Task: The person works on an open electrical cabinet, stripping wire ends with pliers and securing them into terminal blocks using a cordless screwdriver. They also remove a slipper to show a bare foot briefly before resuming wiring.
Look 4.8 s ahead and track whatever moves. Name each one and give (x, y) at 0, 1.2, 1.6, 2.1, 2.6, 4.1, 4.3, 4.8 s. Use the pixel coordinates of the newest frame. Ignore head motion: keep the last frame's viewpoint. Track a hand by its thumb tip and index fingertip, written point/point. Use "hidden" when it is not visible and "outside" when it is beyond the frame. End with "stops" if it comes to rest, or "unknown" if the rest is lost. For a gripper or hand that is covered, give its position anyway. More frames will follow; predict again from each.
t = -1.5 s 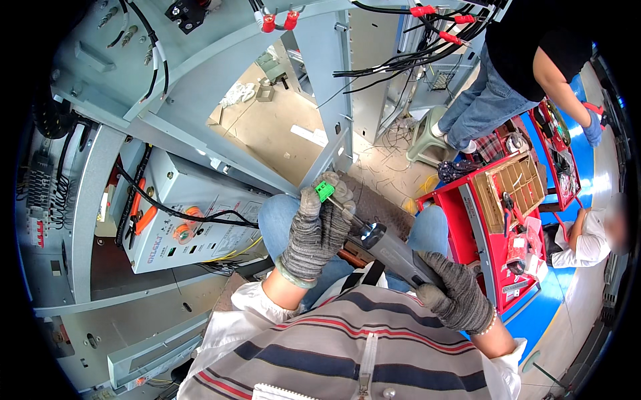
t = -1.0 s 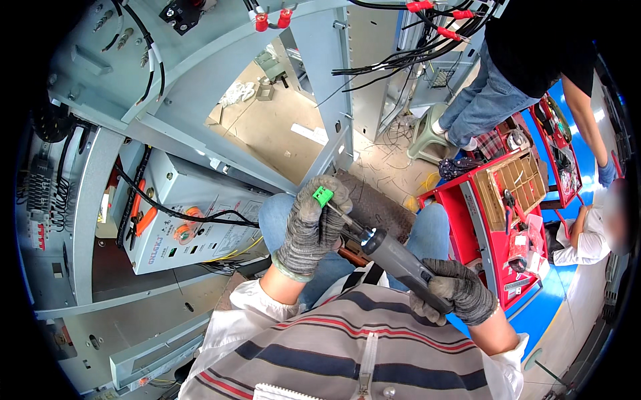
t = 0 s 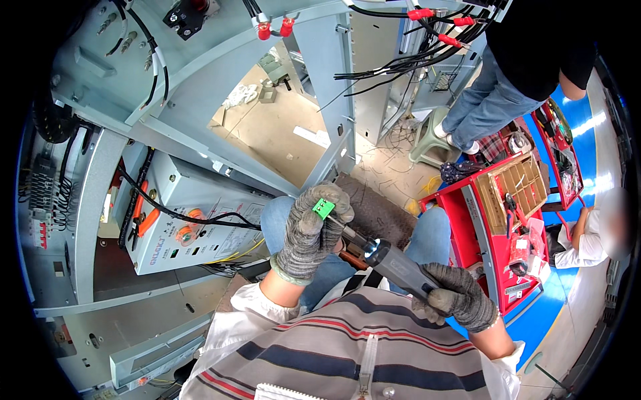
green terminal block connector: (324, 208) (321, 195) (323, 195) (324, 190) (323, 199) (340, 207) (378, 223) (433, 241)
gray cordless screwdriver: (403, 272) (398, 266) (397, 264) (403, 252) (406, 257) (443, 255) (473, 220) (479, 202)
left hand: (308, 220)/(334, 196) (295, 200)/(326, 183) (300, 200)/(328, 182) (315, 194)/(331, 178) (312, 210)/(330, 188) (339, 224)/(342, 188) (380, 241)/(379, 205) (429, 255)/(436, 224)
right hand: (431, 299)/(411, 278) (425, 298)/(409, 272) (421, 300)/(414, 267) (428, 285)/(435, 243) (429, 289)/(436, 247) (444, 309)/(444, 272) (434, 273)/(434, 256) (459, 246)/(439, 216)

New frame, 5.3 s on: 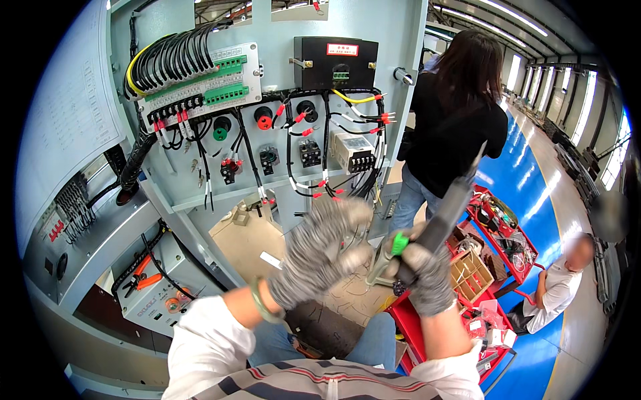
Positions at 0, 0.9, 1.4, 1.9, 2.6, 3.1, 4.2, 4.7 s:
green terminal block connector: (400, 244) (398, 77) (370, 69) (366, 67) (360, 68) (355, 64) (366, 77) (367, 78)
gray cordless screwdriver: (441, 222) (442, 35) (411, 34) (405, 38) (379, 39) (353, 32) (429, 175) (421, 178)
yellow wire with red ferrule: (358, 101) (366, 93) (362, 78) (359, 77) (356, 76) hidden hidden hidden
left hand: (365, 251)/(370, 219) (361, 95)/(358, 86) (362, 89)/(355, 79) (359, 88)/(353, 77) (357, 89)/(344, 74) (354, 82)/(339, 57) (362, 87)/(361, 70) (358, 86)/(360, 69)
right hand: (406, 249)/(409, 237) (404, 84)/(406, 75) (377, 72)/(379, 66) (372, 72)/(375, 63) (366, 75)/(374, 54) (369, 70)/(377, 48) (453, 185)/(424, 188) (438, 191)/(420, 189)

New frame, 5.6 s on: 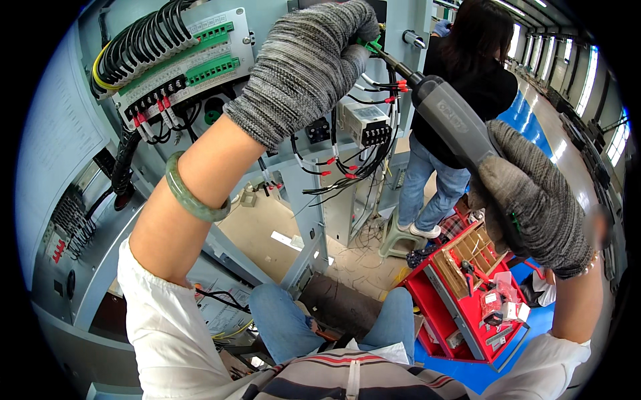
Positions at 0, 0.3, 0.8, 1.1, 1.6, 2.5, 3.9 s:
green terminal block connector: (372, 46) (373, 49) (374, 51) (368, 66) (359, 90) (375, 82) (380, 30)
gray cordless screwdriver: (461, 130) (463, 127) (463, 125) (453, 140) (476, 155) (448, 28) (406, 7)
yellow wire with red ferrule: hidden hidden hidden hidden (367, 75) hidden (368, 37)
left hand: (362, 46)/(369, 35) (362, 50)/(366, 36) (362, 53)/(365, 38) (369, 51)/(370, 42) (360, 59)/(372, 51) (370, 70)/(368, 54) (369, 48)/(368, 21)
right hand: (487, 175)/(478, 140) (486, 170)/(477, 132) (487, 160)/(485, 130) (474, 187)/(473, 139) (497, 195)/(492, 144) (412, 51)/(422, 52) (391, 28)/(397, 6)

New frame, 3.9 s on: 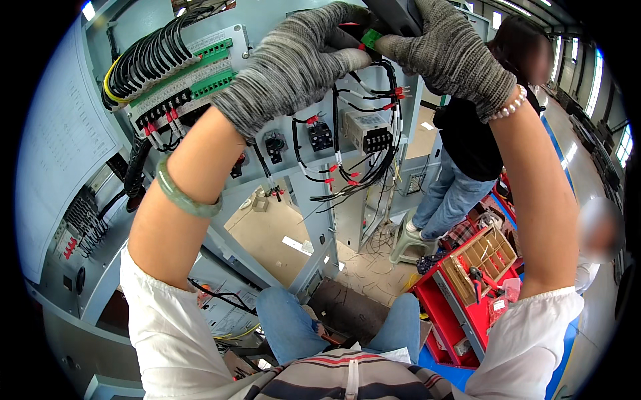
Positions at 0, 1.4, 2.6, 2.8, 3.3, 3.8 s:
green terminal block connector: (371, 39) (387, 71) (381, 51) (375, 49) (383, 55) (354, 41)
gray cordless screwdriver: (396, 14) (406, 45) (423, 27) (418, 25) (423, 29) (423, 25)
yellow wire with red ferrule: (361, 47) hidden (357, 60) (353, 59) (359, 63) (334, 49)
pair of black wires with red ferrules: (377, 94) (377, 94) (377, 94) (377, 94) (377, 94) (380, 69)
left hand: (362, 57)/(361, 31) (351, 91)/(349, 77) (371, 76)/(367, 62) (373, 75)/(367, 65) (369, 80)/(366, 61) (342, 62)/(338, 44)
right hand: (381, 36)/(388, 14) (394, 83)/(413, 45) (393, 56)/(407, 41) (389, 55)/(402, 45) (399, 60)/(410, 46) (396, 54)/(413, 40)

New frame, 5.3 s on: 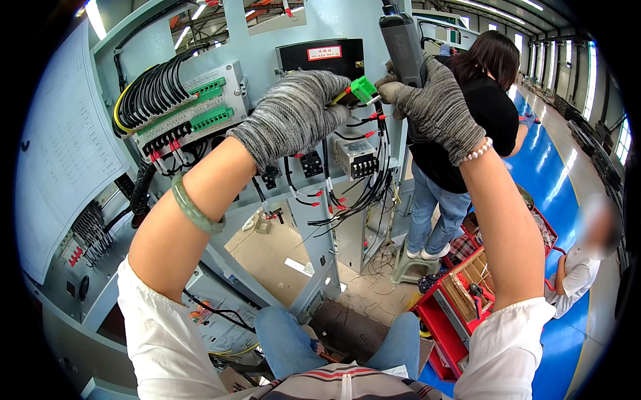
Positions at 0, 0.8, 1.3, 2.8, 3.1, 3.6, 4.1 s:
green terminal block connector: (363, 89) (352, 74) (353, 67) (362, 81) (363, 77) (378, 80) (373, 71)
gray cordless screwdriver: (405, 55) (396, 60) (401, 52) (407, 77) (409, 67) (420, 60) (414, 66)
yellow wire with red ferrule: (340, 97) (338, 79) hidden (344, 91) (343, 92) (347, 87) (351, 82)
pair of black wires with red ferrules: (369, 103) (370, 97) (358, 95) (368, 100) (357, 98) (366, 95) (365, 93)
left hand: (348, 109)/(343, 96) (358, 96)/(351, 65) (359, 81)/(353, 60) (352, 105)/(357, 93) (347, 109)/(353, 92) (358, 110)/(349, 86) (366, 112)/(356, 80)
right hand: (381, 87)/(396, 75) (369, 94)/(380, 71) (369, 85)/(384, 71) (384, 107)/(400, 84) (385, 96)/(394, 89) (388, 82)/(400, 76) (383, 83)/(389, 75)

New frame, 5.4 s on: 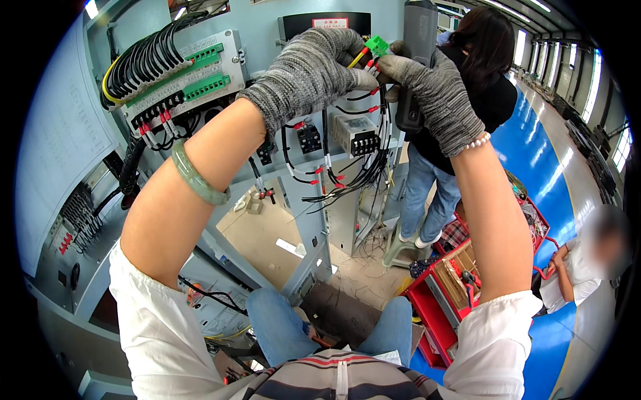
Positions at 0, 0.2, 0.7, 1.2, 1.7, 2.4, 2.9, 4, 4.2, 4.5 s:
green terminal block connector: (377, 46) (376, 46) (370, 29) (369, 31) (359, 27) (362, 35) (359, 38) hidden hidden hidden
gray cordless screwdriver: (418, 48) (417, 46) (420, 37) (406, 36) (398, 35) (395, 49) (393, 67) (392, 88) (388, 88) (386, 87)
yellow wire with red ferrule: (357, 59) (358, 59) (356, 48) (351, 48) (343, 44) (348, 47) (341, 66) (339, 60) (338, 60) (336, 66)
pair of black wires with red ferrules: (369, 68) (372, 67) (369, 54) (362, 48) (355, 48) (354, 50) (352, 49) (349, 58) stops
left hand: (380, 88)/(364, 64) (377, 91)/(364, 67) (379, 71)/(368, 68) (366, 70)/(354, 57) (353, 62)/(343, 56) (349, 57)/(366, 20) (348, 50)/(363, 29) (350, 23)/(348, 21) (353, 23)/(352, 21) (359, 44)/(362, 21)
right hand: (384, 62)/(390, 57) (387, 62)/(388, 55) (392, 54)/(391, 42) (366, 53)/(382, 47) (360, 58)/(383, 48) (358, 56)/(372, 60) (359, 48)/(365, 43) (354, 48)/(356, 50) (354, 46)/(357, 45) (356, 43)/(357, 45)

